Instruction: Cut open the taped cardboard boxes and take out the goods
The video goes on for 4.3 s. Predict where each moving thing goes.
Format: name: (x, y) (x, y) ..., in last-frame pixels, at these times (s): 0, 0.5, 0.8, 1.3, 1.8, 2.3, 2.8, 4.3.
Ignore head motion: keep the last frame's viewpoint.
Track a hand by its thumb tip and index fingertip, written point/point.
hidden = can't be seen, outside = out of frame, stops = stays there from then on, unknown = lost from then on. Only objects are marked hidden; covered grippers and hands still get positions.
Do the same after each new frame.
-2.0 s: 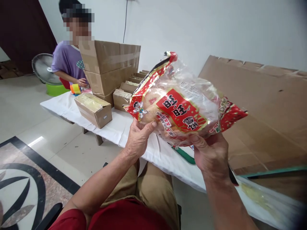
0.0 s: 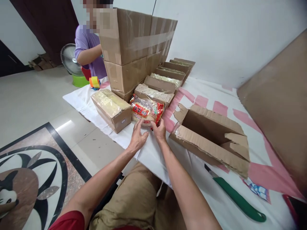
small cardboard box with taped flaps: (210, 139) (210, 139) (210, 139) (210, 139) (209, 139) (213, 155) (201, 159) (138, 125)
left hand: (145, 132)/(143, 119) (128, 122)/(123, 113) (138, 127)/(139, 117) (144, 134)/(144, 120) (182, 139)/(177, 116) (183, 134)/(180, 136) (168, 143)/(166, 136) (134, 141)/(120, 130)
right hand: (151, 122)/(155, 117) (150, 126)/(156, 120) (151, 124)/(155, 120) (153, 143)/(153, 135) (242, 181)/(266, 166) (243, 178)/(242, 167) (248, 144)/(244, 137) (154, 147)/(163, 131)

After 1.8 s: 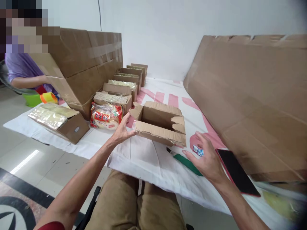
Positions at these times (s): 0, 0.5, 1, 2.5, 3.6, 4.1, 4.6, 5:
small cardboard box with taped flaps: (158, 125) (159, 137) (153, 143) (98, 131) (106, 123) (111, 113) (113, 111) (111, 113)
left hand: (139, 131)/(134, 113) (135, 127)/(135, 130) (126, 139)/(124, 133) (100, 147)/(83, 141) (111, 135)/(93, 126) (116, 124)/(101, 114) (118, 123)/(102, 114) (87, 137)/(76, 125)
right hand: (183, 149)/(193, 132) (179, 146)/(179, 139) (178, 121)/(178, 116) (120, 147)/(127, 129) (125, 147)/(125, 133) (125, 147)/(126, 134) (126, 147)/(127, 134) (126, 144)/(125, 136)

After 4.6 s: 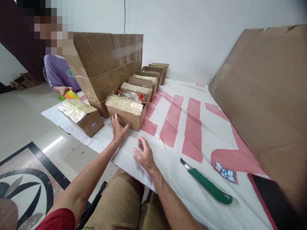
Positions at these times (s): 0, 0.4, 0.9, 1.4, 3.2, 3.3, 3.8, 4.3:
small cardboard box with taped flaps: (82, 117) (82, 117) (84, 115) (103, 135) (166, 158) (167, 159) (166, 161) (165, 161)
green utility knife: (207, 183) (207, 183) (207, 183) (207, 183) (214, 170) (190, 163) (157, 147) (155, 144)
left hand: (129, 124)/(116, 113) (100, 134)/(92, 121) (63, 97)/(63, 102) (71, 126)/(77, 130) (138, 147)/(138, 134) (138, 147)/(138, 134) (137, 147)/(138, 132) (134, 147)/(137, 133)
right hand: (135, 149)/(137, 136) (135, 146)/(136, 138) (99, 135)/(101, 122) (112, 151)/(116, 134) (213, 178)/(204, 163) (185, 165)/(176, 152) (156, 148)/(150, 142) (155, 147)/(151, 142)

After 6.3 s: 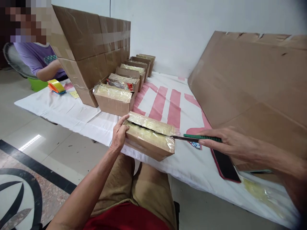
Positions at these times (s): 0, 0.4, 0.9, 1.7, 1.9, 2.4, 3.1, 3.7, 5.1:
small cardboard box with taped flaps: (149, 137) (150, 136) (150, 136) (149, 132) (150, 133) (150, 132) (157, 127) (158, 121) (158, 121)
green utility knife: (199, 138) (182, 150) (187, 155) stops
red snack pouch: hidden hidden hidden (146, 134) (146, 134) (142, 131) (213, 77) (123, 158) (113, 141)
small sealed cardboard box: hidden hidden hidden hidden hidden hidden (14, 49) (14, 49) (66, 102)
left hand: (127, 127)/(129, 116) (128, 121)/(126, 117) (129, 128)/(125, 122) (121, 134)/(121, 138) (120, 137)/(124, 139) (117, 139)/(124, 137) (128, 127)/(135, 121) (116, 151)/(124, 131) (84, 113)/(91, 114)
right hand: (199, 136)/(199, 138) (184, 153)/(182, 149) (177, 133)/(169, 130) (173, 113)/(171, 114) (177, 115)/(176, 109) (148, 133)/(146, 133) (198, 95)/(203, 94) (170, 159)/(164, 135) (125, 146)/(129, 141)

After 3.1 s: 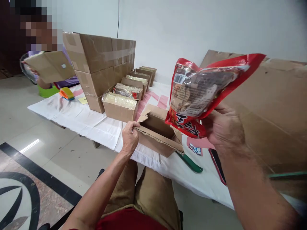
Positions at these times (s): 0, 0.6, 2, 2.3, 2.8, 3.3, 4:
red snack pouch: (204, 93) (135, 155) (123, 143) (109, 130) (107, 124) (119, 117) (117, 115)
small sealed cardboard box: (49, 66) (49, 66) (75, 108) (72, 105) stops
left hand: (133, 132)/(139, 126) (128, 149)/(133, 134) (92, 118)/(99, 119) (82, 127)/(86, 115) (98, 126)/(96, 119) (108, 122)/(107, 116) (128, 139)/(127, 129)
right hand: (194, 105)/(198, 104) (174, 155)/(168, 135) (132, 148)/(135, 144) (120, 136)/(123, 132) (117, 130)/(117, 125) (126, 127)/(129, 122) (145, 162)/(139, 160)

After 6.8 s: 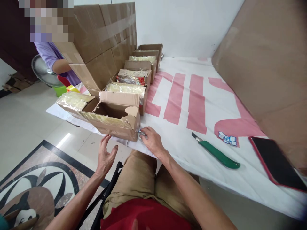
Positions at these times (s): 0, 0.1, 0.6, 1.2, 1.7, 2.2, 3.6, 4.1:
small cardboard box with taped flaps: (113, 117) (113, 117) (113, 117) (113, 117) (113, 117) (113, 117) (120, 109) (128, 98)
small blue and white label sticker: (141, 133) (144, 131) (147, 133) (221, 145) (240, 147) (233, 141) stops
left hand: (116, 145)/(113, 136) (116, 146)/(113, 137) (117, 145)/(115, 138) (117, 147)/(113, 140) (118, 146)/(113, 139) (116, 145)/(113, 139) (126, 129)/(111, 117) (131, 117)/(117, 106)
right hand: (142, 136)/(139, 134) (142, 134)/(139, 135) (147, 134)/(143, 133) (221, 144)/(214, 144) (243, 147)/(237, 147) (254, 149)/(244, 146) (135, 131)/(141, 115) (139, 118)/(145, 103)

